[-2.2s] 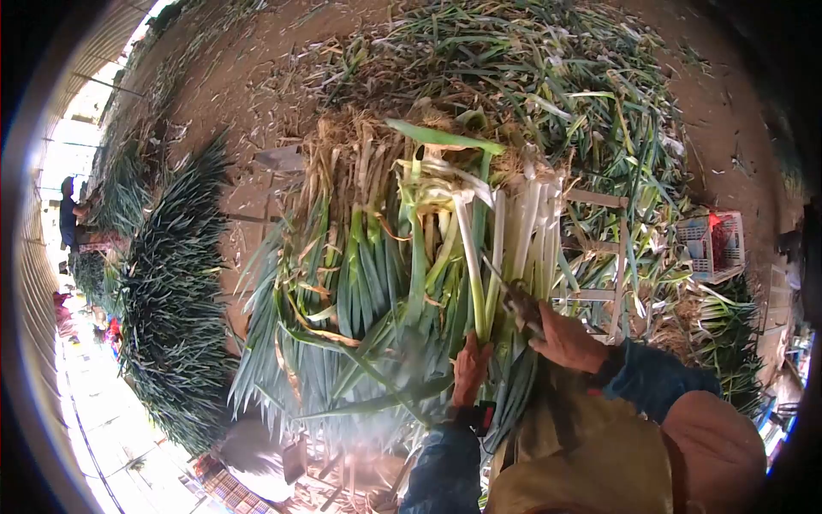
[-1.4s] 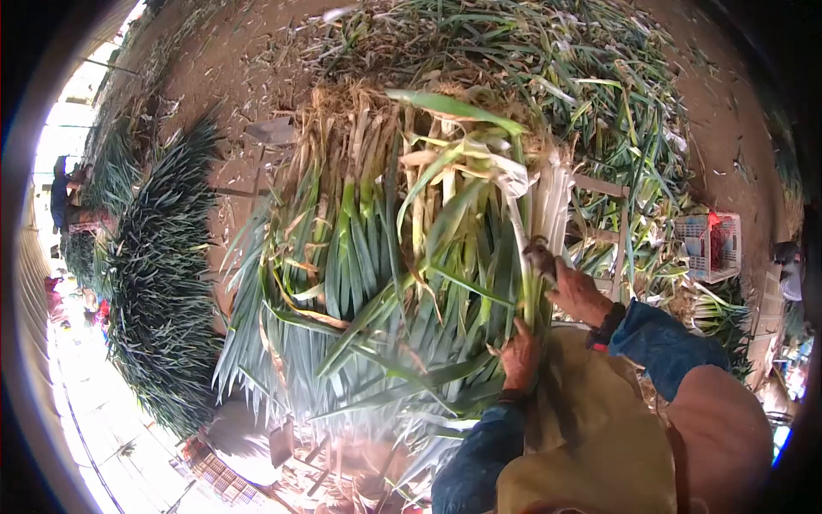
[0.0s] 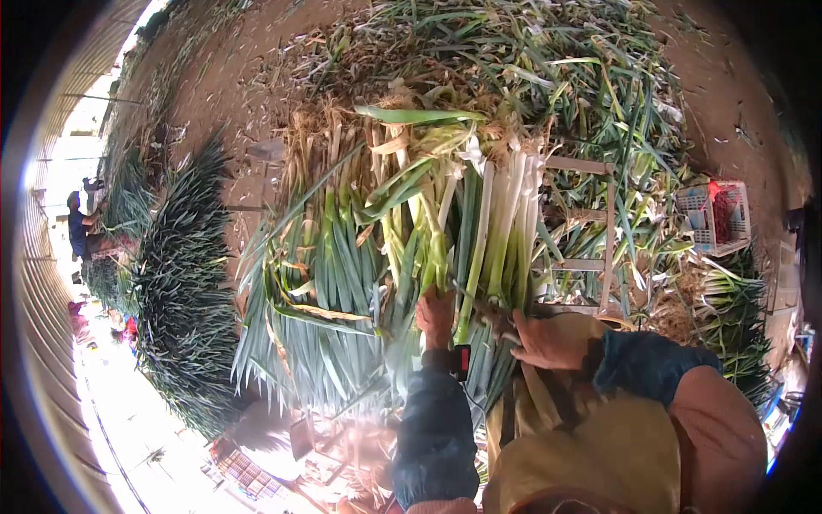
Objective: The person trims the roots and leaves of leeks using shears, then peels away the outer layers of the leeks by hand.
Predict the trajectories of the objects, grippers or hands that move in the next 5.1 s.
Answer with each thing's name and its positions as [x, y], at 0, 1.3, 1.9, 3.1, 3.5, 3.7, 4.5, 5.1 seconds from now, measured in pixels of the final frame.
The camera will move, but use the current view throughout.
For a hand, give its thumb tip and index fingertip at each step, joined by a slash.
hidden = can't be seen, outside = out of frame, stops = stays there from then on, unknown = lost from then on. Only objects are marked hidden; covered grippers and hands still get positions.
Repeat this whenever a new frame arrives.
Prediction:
metal trimming tool: [495, 317] [485, 259] [459, 324] [461, 295] [461, 268] [476, 301] [464, 312] [477, 293]
leek: [438, 251] [469, 244] [510, 230] [519, 219] stops
leek: hidden [368, 221] [368, 221] [386, 240] [379, 248] [390, 250] [380, 262] [403, 246]
left hand: [453, 291]/[438, 291] [484, 310]/[467, 291] [495, 313]/[484, 308] [411, 302]/[404, 298] [425, 312]/[413, 295] [442, 301]/[428, 289] [425, 306]/[415, 297] [447, 290]/[444, 285]
right hand: [514, 355]/[516, 312] [507, 292]/[506, 248] [488, 336]/[474, 302] [483, 325]/[478, 284] [481, 308]/[479, 265] [500, 331]/[493, 287] [489, 344]/[483, 300] [497, 325]/[495, 285]

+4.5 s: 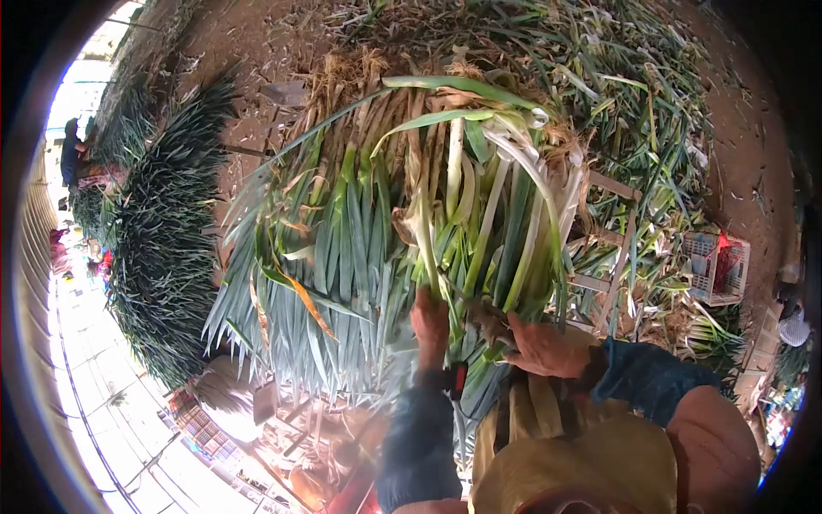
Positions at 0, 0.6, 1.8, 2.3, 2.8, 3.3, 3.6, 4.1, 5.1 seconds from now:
metal trimming tool: [488, 319] [504, 299] [483, 228] [525, 263] [509, 213] [504, 273] [560, 214] [563, 203] [474, 271]
leek: [428, 254] [448, 236] hidden [522, 258] [516, 265] [517, 262] hidden hidden hidden
left hand: [439, 300]/[430, 288] [464, 285]/[459, 279] [453, 350]/[444, 332] [501, 362]/[489, 339] [507, 363]/[492, 339] [512, 393]/[503, 367] [520, 311]/[503, 292] [497, 221]/[483, 198] [474, 375]/[458, 366]
right hand: [509, 358]/[512, 310] [518, 337]/[525, 295] [491, 261]/[483, 231] [537, 298]/[551, 262] [515, 269]/[520, 216] [522, 312]/[520, 262] [567, 247]/[578, 223] [563, 237]/[572, 218] [494, 303]/[502, 261]

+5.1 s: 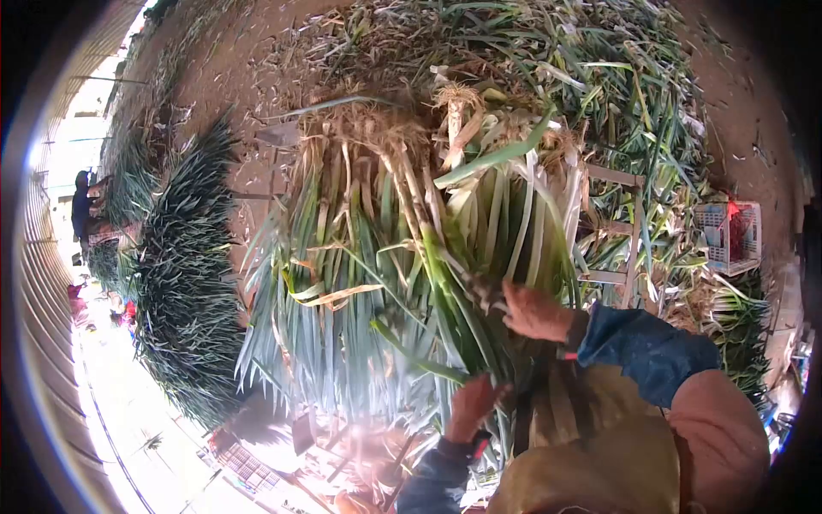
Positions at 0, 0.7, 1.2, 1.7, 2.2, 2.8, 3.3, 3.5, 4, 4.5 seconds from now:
metal trimming tool: [485, 290] [486, 296] [492, 324] [493, 337] [488, 323] [452, 302] [432, 269] [470, 286] [540, 251] [548, 271]
leek: hidden hidden [437, 294] [431, 332] [434, 320] [421, 302] [426, 305] [394, 305] [528, 268] [547, 277]
left hand: [498, 388]/[483, 381] [450, 309]/[434, 305] [456, 344]/[448, 344] [461, 361]/[465, 363] [456, 354]/[457, 350] [467, 337]/[451, 338] [458, 340]/[449, 335] [439, 318]/[432, 304] [531, 332]/[520, 313] [446, 296]/[445, 289]
right hand: [508, 319]/[511, 277] [502, 326]/[508, 289] [511, 355]/[509, 309] [521, 367]/[516, 319] [508, 352]/[505, 306] [474, 345]/[461, 294] [454, 293]/[455, 259] [491, 315]/[491, 273] [552, 286]/[561, 245] [560, 305]/[565, 267]

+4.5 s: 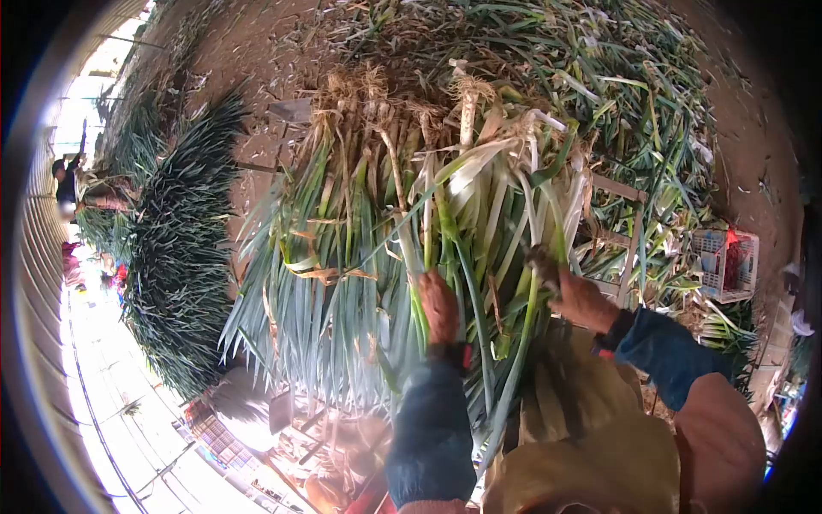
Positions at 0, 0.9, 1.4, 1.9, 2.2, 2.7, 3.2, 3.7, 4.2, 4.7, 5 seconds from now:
metal trimming tool: [543, 267] [507, 348] [501, 351] [503, 309] [490, 296] [476, 223] [487, 236] [522, 268] [535, 239] [495, 287] [501, 312]
leek: [428, 244] [446, 265] [447, 266] [438, 270] [435, 268] [440, 266] [449, 282] [519, 252] [519, 258] [512, 239] hidden
leek: hidden hidden hidden hidden hidden hidden hidden hidden hidden [440, 212] [451, 259]
left hand: [439, 282]/[439, 275] [446, 318]/[443, 310] [433, 315]/[424, 305] [439, 328]/[433, 314] [436, 334]/[431, 323] [442, 346]/[431, 333] [456, 359]/[446, 345] [521, 364]/[515, 353] [501, 350]/[502, 342] [452, 262]/[441, 260] [467, 326]/[454, 319]
right hand: [552, 302]/[561, 265] [529, 386]/[529, 340] [521, 390]/[522, 347] [520, 351]/[527, 303] [507, 333]/[514, 287] [482, 261]/[492, 217] [493, 287]/[488, 233] [539, 297]/[541, 258] [546, 264]/[555, 236] [510, 324]/[515, 280] [518, 345]/[523, 297]

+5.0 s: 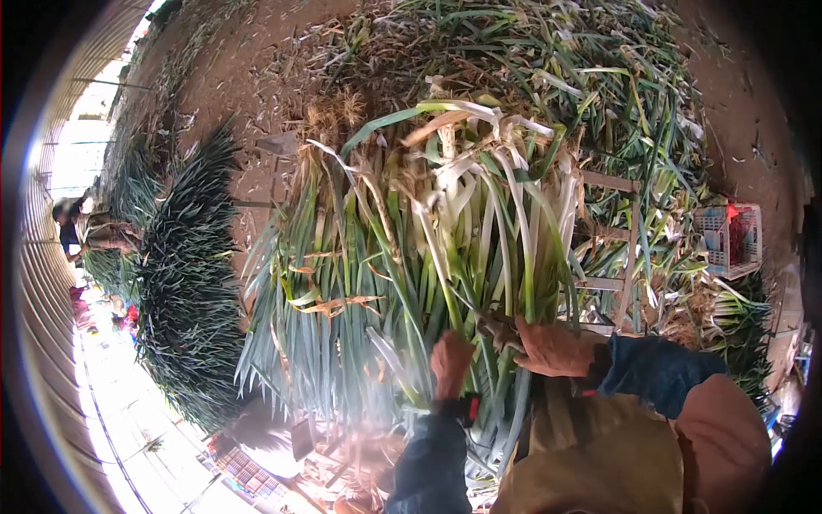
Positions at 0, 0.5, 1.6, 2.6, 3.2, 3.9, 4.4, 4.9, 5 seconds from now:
metal trimming tool: [498, 330] [480, 307] [538, 277] [491, 360] [499, 349] [447, 281] [461, 282] [537, 291] [526, 279]
leek: [444, 283] [465, 317] [524, 275] [524, 275] [524, 275] hidden hidden hidden hidden
leek: hidden hidden hidden [415, 291] [435, 299] [462, 310] [476, 315] [505, 287] [503, 284]
left hand: [470, 344]/[457, 338] [501, 385]/[490, 382] [413, 326]/[410, 326] [433, 324]/[420, 315] [469, 349]/[454, 333] [490, 378]/[474, 360] [500, 386]/[489, 368] [504, 374]/[502, 352] [506, 373]/[504, 350]
right hand: [519, 360]/[519, 313] [486, 339]/[490, 291] [555, 311]/[559, 270] [515, 393]/[511, 348] [521, 379]/[520, 333] [464, 310]/[463, 270] [479, 310]/[480, 269] [549, 323]/[557, 283] [540, 306]/[547, 266]

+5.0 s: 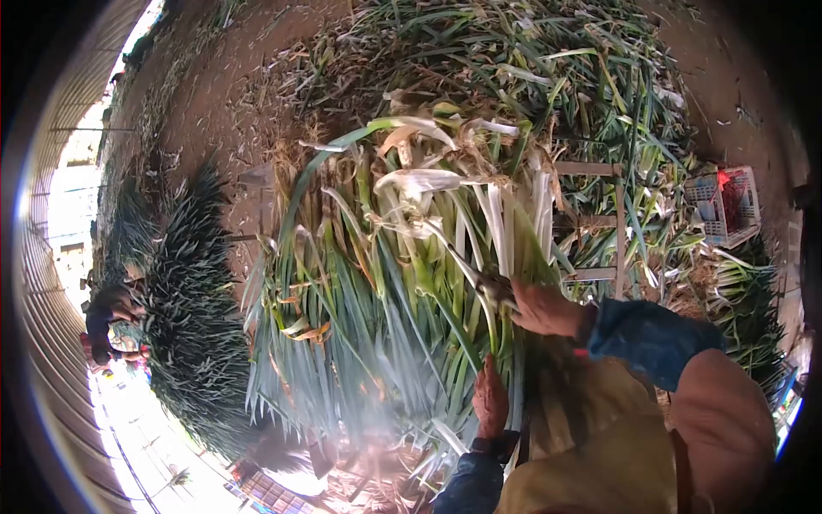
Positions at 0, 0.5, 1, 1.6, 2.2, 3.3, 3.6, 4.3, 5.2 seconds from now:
metal trimming tool: [496, 289] [548, 254] [563, 252] [615, 466] [592, 475] [635, 379] [635, 379] [635, 379] hidden
bundle of peeled leeks: hidden [508, 278] [509, 262] [507, 270] [501, 270] [503, 262] [491, 263] [499, 266] [515, 274]
left hand: [493, 380]/[489, 358] [520, 343]/[502, 319] [496, 302]/[462, 287] [487, 300]/[460, 276] [487, 300]/[462, 273] [492, 275]/[471, 251] [486, 282]/[463, 258] [482, 301]/[461, 278] [497, 305]/[473, 286]
right hand: [514, 314]/[517, 273] [556, 294]/[563, 255] [563, 285]/[574, 264] [595, 472]/[605, 467] [578, 477]/[584, 477] [629, 398]/[632, 405] [632, 394]/[628, 395] [644, 396]/[644, 392] [529, 313]/[534, 302]

